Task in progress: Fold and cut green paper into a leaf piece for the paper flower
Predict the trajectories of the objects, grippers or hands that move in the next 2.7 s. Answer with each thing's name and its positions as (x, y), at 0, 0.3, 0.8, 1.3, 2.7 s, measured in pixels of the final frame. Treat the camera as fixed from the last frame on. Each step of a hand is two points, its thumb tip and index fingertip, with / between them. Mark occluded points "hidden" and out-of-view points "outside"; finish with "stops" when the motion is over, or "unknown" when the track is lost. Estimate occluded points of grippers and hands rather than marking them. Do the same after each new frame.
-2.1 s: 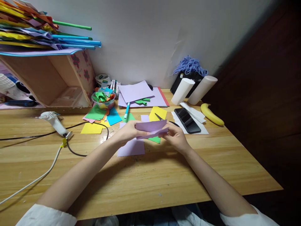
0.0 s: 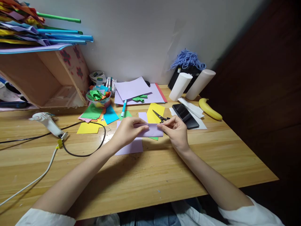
light purple paper square: (150, 130) (150, 131) (149, 126) (151, 124) (148, 126)
left hand: (166, 128)/(166, 129) (166, 128)/(165, 132) (163, 125)/(162, 130) (163, 124)/(162, 129) (161, 122)/(160, 126)
right hand: (175, 126)/(184, 126) (175, 126)/(185, 128) (172, 128)/(174, 124) (167, 131)/(165, 131) (173, 130)/(174, 132)

